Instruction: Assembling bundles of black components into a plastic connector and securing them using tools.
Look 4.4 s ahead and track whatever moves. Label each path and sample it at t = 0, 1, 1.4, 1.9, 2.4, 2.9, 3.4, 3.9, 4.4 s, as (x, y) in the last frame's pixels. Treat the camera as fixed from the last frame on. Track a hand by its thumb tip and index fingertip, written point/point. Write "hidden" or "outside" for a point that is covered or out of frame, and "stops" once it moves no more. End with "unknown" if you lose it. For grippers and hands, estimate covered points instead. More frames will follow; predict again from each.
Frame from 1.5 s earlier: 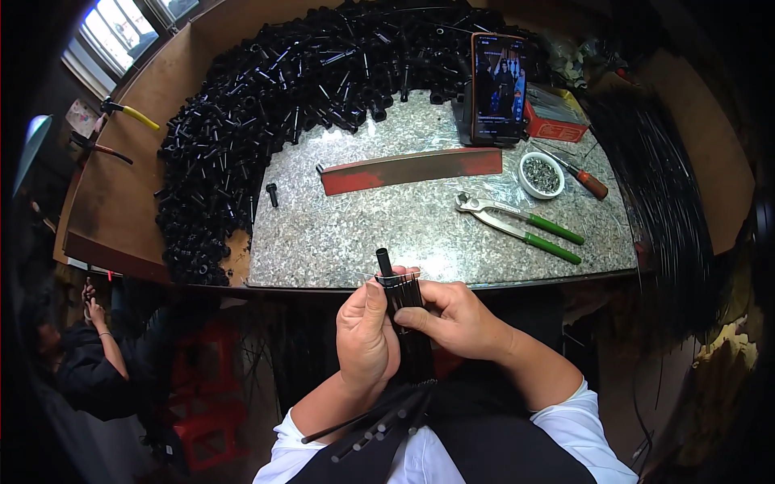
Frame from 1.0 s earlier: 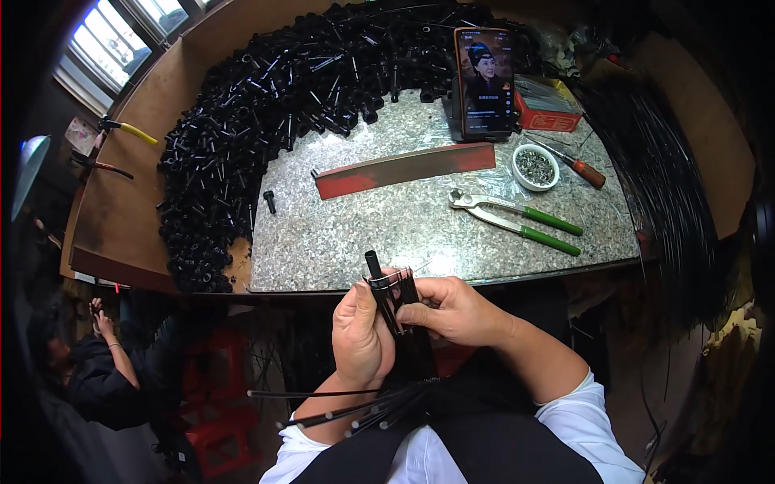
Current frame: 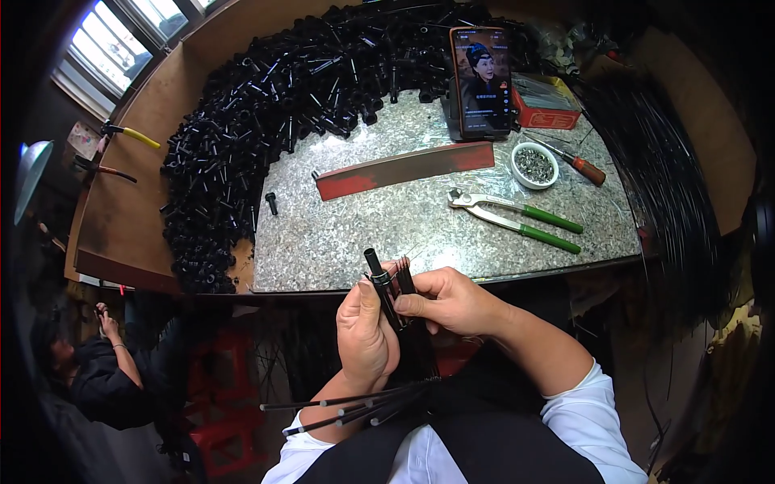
bundle of black umbrella ribs: (396, 305) (402, 309) (393, 305) (397, 301) (405, 302) (417, 302) (419, 293) (410, 296) (407, 318)
black plastic tubular connector: hidden hidden hidden hidden (379, 155) (392, 238) (390, 241) (383, 241) (395, 236)
left hand: (359, 283)/(389, 266) (373, 283)/(406, 265) (367, 275)/(403, 250) (371, 273)/(408, 250) (386, 273)/(423, 253) (398, 276)/(441, 272) (397, 277)/(441, 271) (389, 274)/(432, 267) (379, 274)/(415, 258)
right hand: (394, 303)/(403, 319) (408, 305)/(422, 317) (429, 237)/(444, 232) (370, 126)/(374, 119) (381, 157)/(368, 124) (395, 241)/(384, 186) (388, 243)/(377, 198) (382, 248)/(377, 193) (404, 291)/(400, 260)

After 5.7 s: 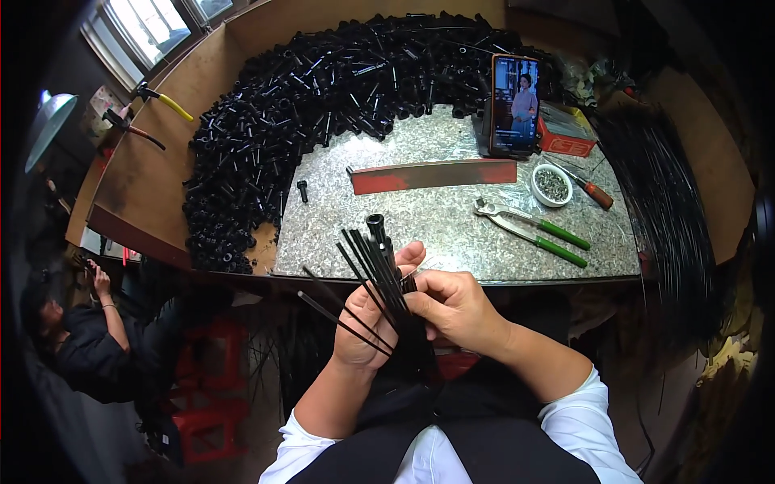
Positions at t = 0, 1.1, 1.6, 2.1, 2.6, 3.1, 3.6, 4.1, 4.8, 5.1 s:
bundle of black umbrella ribs: (390, 302) (382, 323) (370, 314) (309, 298) (304, 306) (318, 300) (296, 308) (291, 316) (292, 304) (291, 297)
black plastic tubular connector: (383, 244) (374, 270) (369, 256) (320, 259) (314, 276) (318, 260) (287, 287) (291, 307) (298, 291) (297, 294)
left hand: (375, 286)/(412, 267) (372, 299)/(407, 270) (362, 293)/(372, 256) (343, 298)/(326, 274) (333, 309)/(323, 285) (329, 305)/(319, 263) (323, 298)/(302, 282) (328, 310)/(314, 303) (342, 300)/(329, 290) (348, 298)/(339, 292)
right hand: (405, 299)/(409, 310) (402, 316)/(406, 327) (390, 313)/(396, 316) (350, 309)/(364, 307) (349, 316)/(368, 318) (344, 312)/(367, 312) (332, 313)/(343, 314) (333, 320)/(346, 316) (448, 295)/(455, 272) (546, 248)/(560, 239)

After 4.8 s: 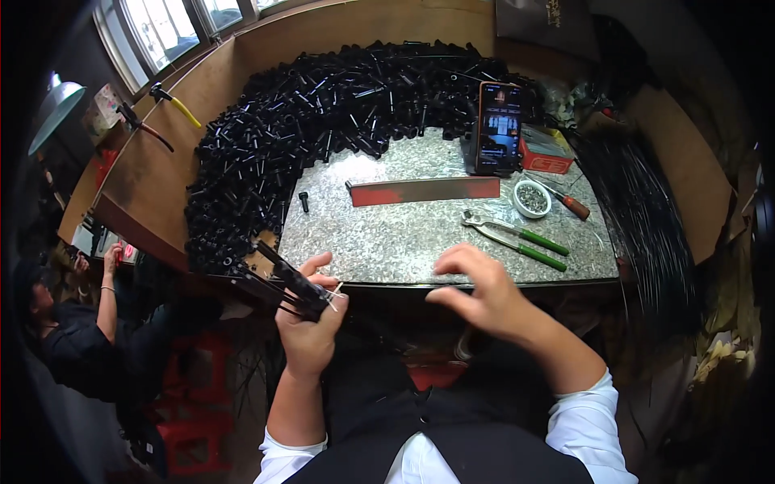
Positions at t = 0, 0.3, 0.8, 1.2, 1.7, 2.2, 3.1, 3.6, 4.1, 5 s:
bundle of black umbrella ribs: (294, 300) (295, 291) (318, 295) (322, 309) (332, 301) (342, 304) (327, 293) (341, 291) (360, 291) (338, 286)
black plastic tubular connector: (300, 288) (301, 288) (323, 291) (329, 306) (337, 295) (348, 298) (335, 290) (349, 285) (369, 285) (344, 280)
green-handled pincers: (509, 236) (505, 234) (489, 216) (436, 271) (432, 285) (423, 323) (416, 321) (422, 327) (439, 323) (426, 321)
left hand: (341, 297)/(330, 287) (348, 293)/(340, 287) (365, 298)/(355, 300) (384, 332)/(351, 299) (380, 338)/(368, 289) (381, 352)/(383, 301) (378, 336)/(374, 300) (392, 329)/(386, 300) (387, 341)/(390, 303) (374, 328)/(369, 276)
right hand: (439, 293)/(445, 272) (527, 254)/(539, 245) (502, 260)/(515, 259) (469, 270)/(482, 245) (457, 289)/(468, 260) (463, 341)/(468, 324) (449, 341)/(451, 311) (454, 360)/(452, 325) (471, 351)/(450, 340) (449, 348)/(441, 339)

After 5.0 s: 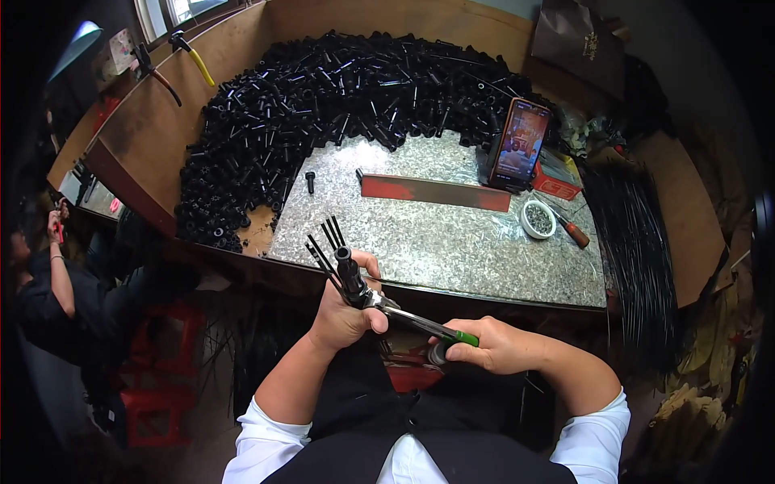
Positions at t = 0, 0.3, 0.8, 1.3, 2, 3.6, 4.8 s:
bundle of black umbrella ribs: (343, 278) (340, 277) (375, 285) (374, 292) (346, 284) (357, 315) (388, 290)
black plastic tubular connector: (350, 272) (348, 270) (384, 280) (382, 287) (353, 277) (371, 314) (405, 287)
green-handled pincers: (424, 324) (434, 311) (451, 317) (444, 325) (457, 284) (435, 357) (457, 321)
left hand: (379, 327)/(374, 271) (380, 326)/(371, 269) (419, 340)/(390, 288) (415, 332)/(385, 299) (374, 323)/(368, 295) (397, 358)/(403, 314) (419, 337)/(422, 297)
right hand: (445, 355)/(434, 344) (458, 349)/(452, 305) (488, 346)/(477, 288) (470, 358)/(463, 302) (505, 279)/(512, 274) (472, 400)/(456, 389) (484, 349)/(476, 312)

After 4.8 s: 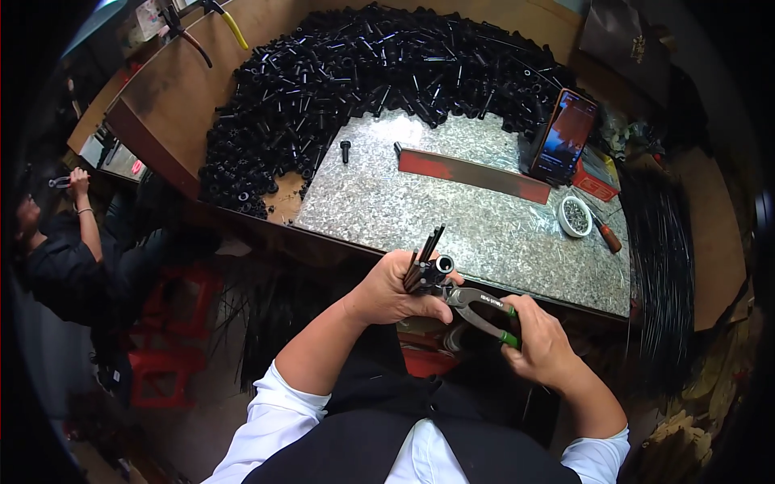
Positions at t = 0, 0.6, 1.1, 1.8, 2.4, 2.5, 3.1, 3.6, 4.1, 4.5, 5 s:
bundle of black umbrella ribs: (420, 272) (421, 271) (412, 261) (371, 261) (382, 270) (382, 271) (391, 274) (418, 304) (403, 305) (395, 297) (379, 291)
black plastic tubular connector: (438, 271) (439, 266) (425, 255) (379, 260) (392, 267) (392, 267) (399, 272) (431, 301) (415, 305) (404, 297) (390, 290)
green-handled pincers: (484, 312) (483, 308) (476, 302) (562, 204) (554, 196) (554, 196) (568, 201) (534, 255) (524, 271) (507, 261) (474, 275)
left hand: (447, 326)/(454, 284) (442, 325)/(446, 288) (449, 303)/(439, 280) (411, 301)/(410, 253) (422, 314)/(419, 263) (422, 314)/(420, 263) (432, 316)/(426, 264) (457, 350)/(458, 281) (446, 347)/(449, 272) (439, 339)/(443, 273) (419, 335)/(421, 262)
right hand: (508, 345)/(506, 306) (518, 334)/(494, 293) (483, 329)/(491, 305) (584, 228)/(587, 224) (571, 217)/(577, 212) (572, 217)/(578, 212) (570, 219)/(572, 222) (471, 282)/(465, 281) (458, 281)/(458, 277) (450, 284)/(452, 277) (419, 304)/(417, 295)

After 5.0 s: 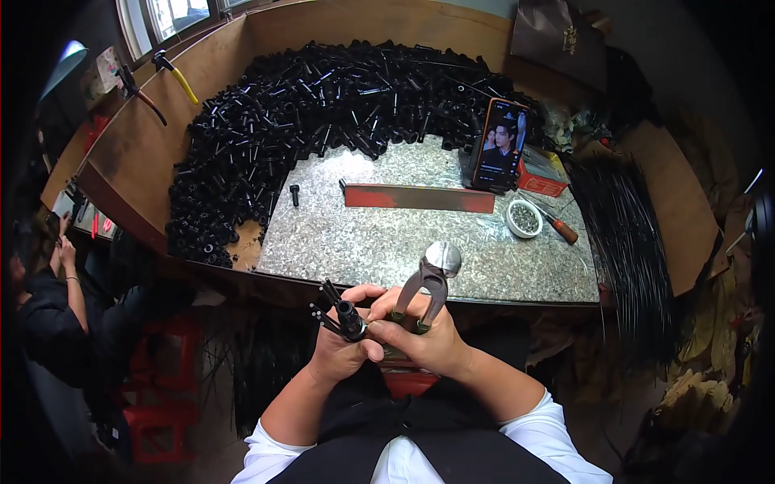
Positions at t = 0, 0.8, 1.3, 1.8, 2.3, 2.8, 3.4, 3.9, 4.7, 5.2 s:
bundle of black umbrella ribs: (339, 321) (339, 319) (333, 318) (326, 312) (334, 312) (340, 314) (357, 316) (342, 318) (318, 318) (242, 291)
black plastic tubular connector: (349, 318) (348, 317) (341, 314) (332, 306) (340, 305) (346, 307) (366, 310) (350, 313) (323, 313) (252, 292)
green-handled pincers: (424, 293) (414, 301) (408, 320) (393, 290) (409, 327) (414, 325) (421, 324) (418, 331) (414, 316) (456, 265)
left hand: (381, 355)/(376, 289) (376, 354)/(374, 284) (370, 351)/(368, 280) (358, 355)/(371, 284) (375, 352)/(381, 307) (388, 347)/(382, 305) (405, 348)/(394, 312) (391, 355)/(388, 315) (372, 335)/(363, 296) (306, 283)/(295, 268)
right hand: (377, 327)/(374, 320) (374, 330)/(374, 320) (367, 331)/(370, 325) (391, 347)/(391, 313) (442, 333)/(419, 298) (438, 332)/(423, 289) (451, 325)/(433, 291) (450, 335)/(428, 295) (438, 343)/(428, 290) (401, 369)/(389, 343)

